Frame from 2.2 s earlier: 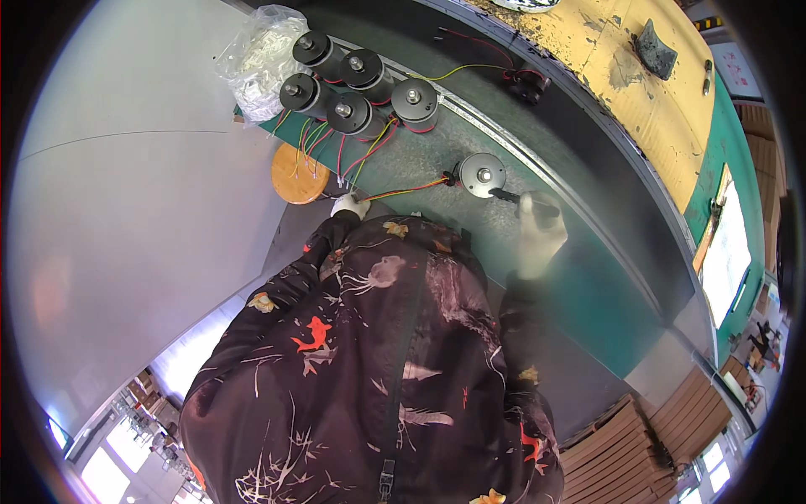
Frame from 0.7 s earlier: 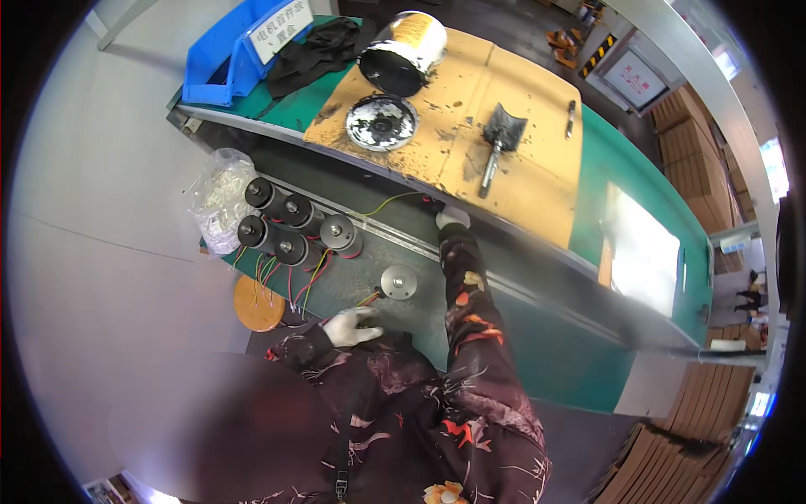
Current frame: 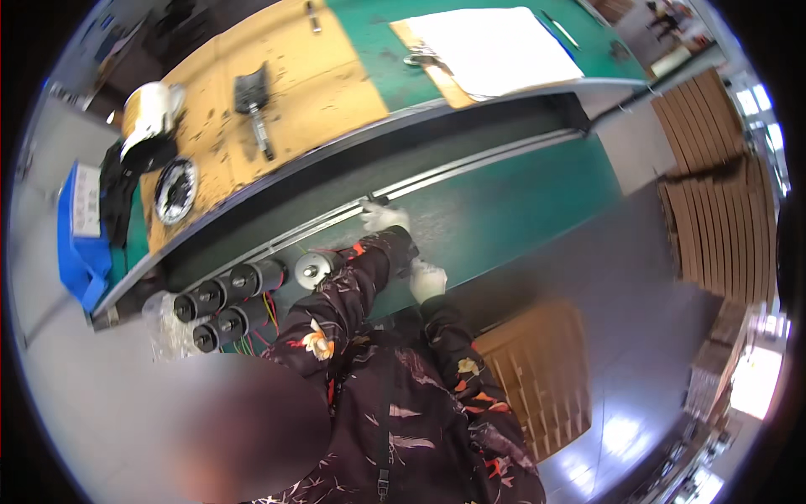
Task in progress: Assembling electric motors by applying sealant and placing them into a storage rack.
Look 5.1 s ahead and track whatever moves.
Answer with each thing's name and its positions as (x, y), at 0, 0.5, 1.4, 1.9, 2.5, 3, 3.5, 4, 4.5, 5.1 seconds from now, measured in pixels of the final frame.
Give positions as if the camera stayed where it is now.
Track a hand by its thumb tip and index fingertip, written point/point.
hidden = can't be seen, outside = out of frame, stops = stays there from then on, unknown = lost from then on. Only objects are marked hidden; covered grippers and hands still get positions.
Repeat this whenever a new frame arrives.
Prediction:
grey cylindrical motor with wires: (317, 270) (317, 270) (317, 270) (317, 270) (335, 291) (383, 353) (392, 486) (328, 464) (330, 464) outside
grey cylindrical motor with wires: (257, 277) (257, 277) (257, 277) (257, 277) (266, 273) (310, 280) (383, 389) (403, 410) (411, 410) (405, 404)
grey cylindrical motor with wires: (377, 205) (441, 212) (432, 214) (443, 227) stops
left hand: (405, 212)/(368, 206) (451, 222)/(436, 193) (442, 230)/(428, 202) (382, 344)/(384, 333) (254, 279)/(269, 267) (297, 271)/(308, 269) (382, 389)/(387, 381) (393, 415)/(404, 400) (405, 411)/(414, 401) (317, 409)/(320, 402)
right hand: (417, 273)/(418, 268) (434, 319)/(444, 310) (434, 326)/(435, 324) (409, 299)/(399, 308) (350, 258)/(336, 262) (399, 341)/(387, 330) (388, 484)/(393, 470) (322, 468)/(324, 449) (326, 468)/(328, 450) outside/(377, 501)

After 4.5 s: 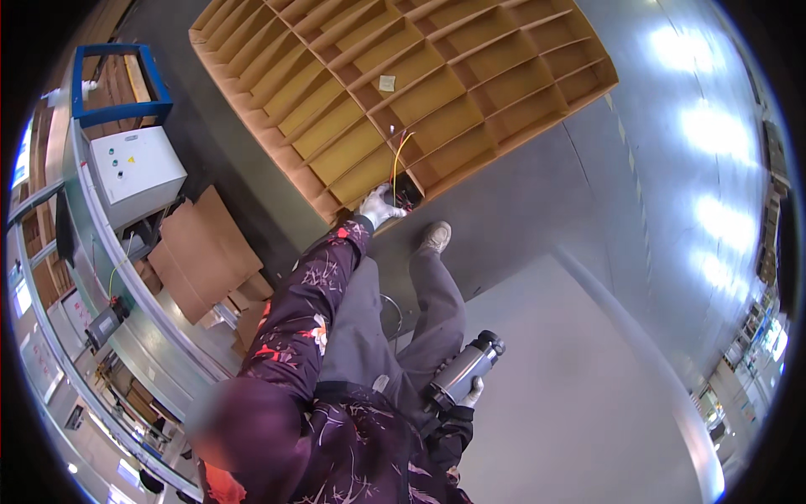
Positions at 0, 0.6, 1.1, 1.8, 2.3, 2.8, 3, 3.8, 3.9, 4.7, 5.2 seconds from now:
grey cylindrical motor with wires: (466, 370) (638, 286) (656, 92) (580, 88) (600, 118) stops
grey cylindrical motor with wires: (395, 197) (385, 210) (385, 210) (385, 210) (385, 210) (385, 210) hidden hidden hidden hidden hidden
grey cylindrical motor with wires: (227, 444) (227, 444) (227, 444) (227, 444) (227, 444) (227, 444) (227, 444) (222, 425) (223, 425) (136, 380) (116, 301)
grey cylindrical motor with wires: (252, 463) (252, 463) (252, 463) (252, 463) (252, 463) (252, 463) (252, 463) (252, 463) (252, 463) (252, 453) (223, 452)
left hand: (394, 209)/(384, 190) (389, 359)/(384, 349) (568, 255)/(554, 254) (682, 294)/(680, 291) (653, 308)/(650, 304) (438, 355)/(438, 350) (349, 372)/(353, 370) (251, 411)/(259, 409) (254, 419)/(261, 416) (266, 451)/(264, 437) (217, 420)/(225, 407)
right hand: (477, 376)/(456, 355) (623, 274)/(599, 266) (629, 115)/(619, 97) (572, 102)/(562, 82) (609, 131)/(607, 126) (416, 204)/(420, 191) (310, 234)/(311, 218) (217, 403)/(230, 410) (219, 404)/(231, 412) (127, 353)/(139, 340) (112, 271)/(125, 257)

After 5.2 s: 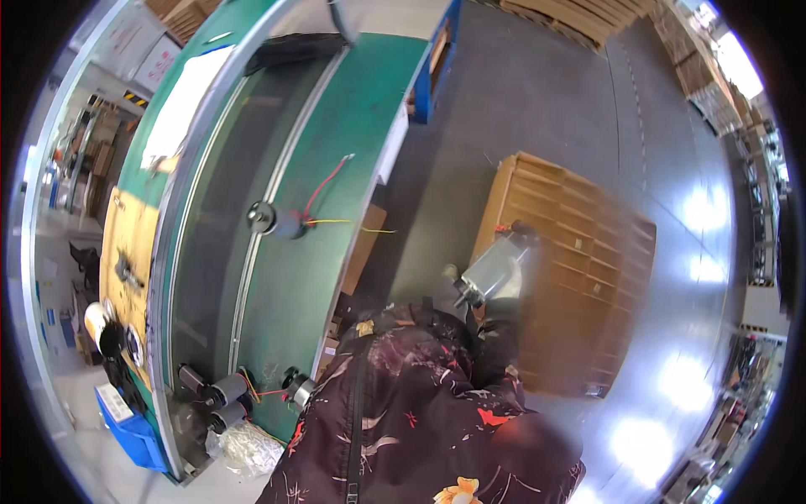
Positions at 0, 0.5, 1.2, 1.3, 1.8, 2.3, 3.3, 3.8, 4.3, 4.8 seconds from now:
grey cylindrical motor with wires: (494, 267) (536, 270) (573, 215) (577, 226) (589, 225) (568, 230) (569, 228) (578, 225) stops
grey cylindrical motor with wires: (300, 389) (351, 255) (429, 109) (450, 106) (523, 45) (574, 43) (614, 91) (634, 89) (707, 107) (722, 208)
left hand: (307, 355)/(316, 350) (336, 266)/(339, 271) (439, 112)/(430, 127) (452, 90)/(442, 102) (527, 37)/(515, 45) (572, 37)/(561, 40) (602, 76)/(593, 81) (612, 81)/(602, 84) (676, 109)/(672, 113) (694, 192)/(691, 200)
right hand: (510, 257)/(494, 247) (542, 267)/(532, 264) (587, 218)/(579, 234) (575, 212)/(570, 229) (582, 212)/(589, 241) (568, 218)/(563, 244) (573, 238)/(567, 243) (557, 173)/(554, 187) (578, 144)/(567, 146) (676, 192)/(674, 191)

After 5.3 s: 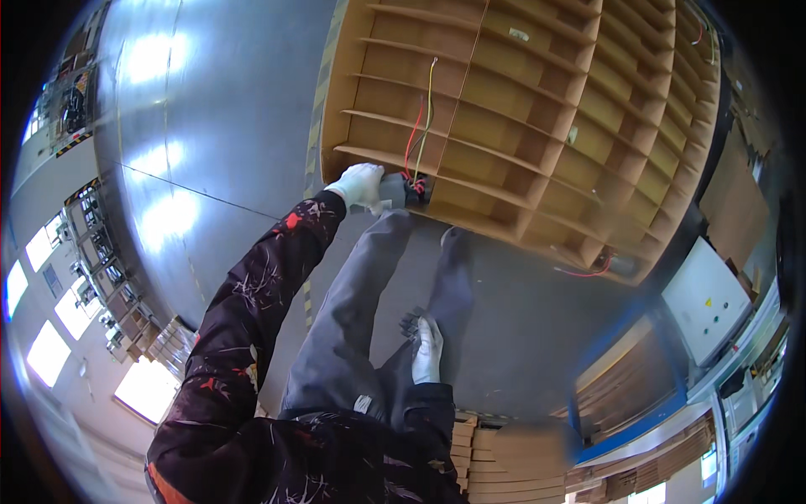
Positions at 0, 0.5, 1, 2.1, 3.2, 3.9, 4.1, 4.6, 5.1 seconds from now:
grey cylindrical motor with wires: (621, 265) (621, 265) (616, 262) (640, 277) stops
grey cylindrical motor with wires: (395, 190) (408, 181) (528, 262) (528, 262) (528, 262) hidden hidden hidden hidden
left hand: (374, 209)/(374, 182) (396, 195)/(399, 170) (394, 280)/(389, 252) (447, 271)/(441, 246) (652, 295)/(640, 287) unknown
right hand: (426, 319)/(416, 310) (437, 327)/(429, 318) (587, 249)/(606, 258) (484, 400)/(488, 397) (753, 344)/(750, 332) unknown

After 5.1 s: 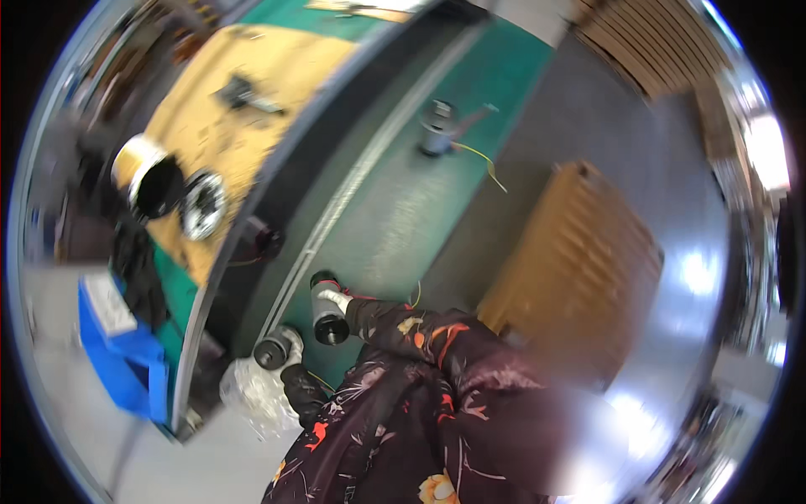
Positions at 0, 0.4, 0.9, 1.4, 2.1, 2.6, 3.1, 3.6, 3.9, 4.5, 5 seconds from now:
grey cylindrical motor with wires: (329, 307) (520, 303) (560, 383) (545, 345) (511, 351) (547, 347) (544, 335) (533, 336) (531, 327) stops
grey cylindrical motor with wires: (276, 349) (340, 331) (491, 320) (525, 314) (525, 318) (544, 315) (539, 315) (542, 318) (542, 312) stops
left hand: (272, 338)/(284, 330) (335, 318)/(339, 315) (483, 314)/(478, 311) (520, 306)/(507, 314) (525, 311)/(509, 320) (539, 320)/(538, 314) (536, 323)/(535, 312) (537, 324)/(537, 316) (526, 342)/(525, 338) (513, 345)/(508, 348) (516, 329)/(510, 326)
right hand: (321, 287)/(321, 295) (513, 304)/(508, 295) (551, 379)/(551, 374) (538, 344)/(530, 340) (505, 351)/(494, 349) (538, 347)/(534, 344) (542, 328)/(535, 333) (525, 331)/(521, 334) (541, 354)/(542, 355) (528, 342)/(524, 342) (520, 340)/(525, 332)

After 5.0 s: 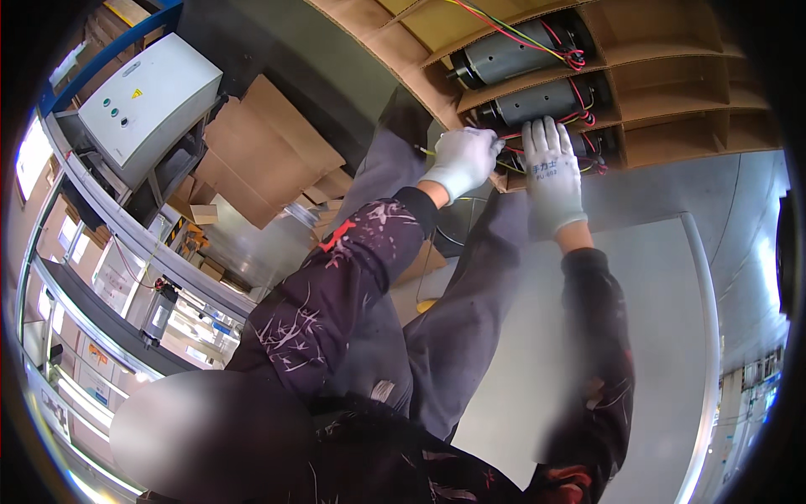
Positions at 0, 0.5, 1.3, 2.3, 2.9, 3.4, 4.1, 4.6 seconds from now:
left hand: (501, 143)/(491, 145) (487, 143)/(479, 140) (483, 203)/(478, 198) (534, 179)/(525, 179) (516, 176)/(502, 177) (513, 216)/(522, 185) (478, 261)/(478, 228) (481, 216)/(476, 202)
right hand: (534, 154)/(532, 123) (527, 148)/(532, 121) (534, 170)/(539, 130) (498, 227)/(503, 224) (536, 194)/(537, 165) (548, 185)/(552, 162) (548, 183)/(556, 161) (494, 189)/(493, 194)

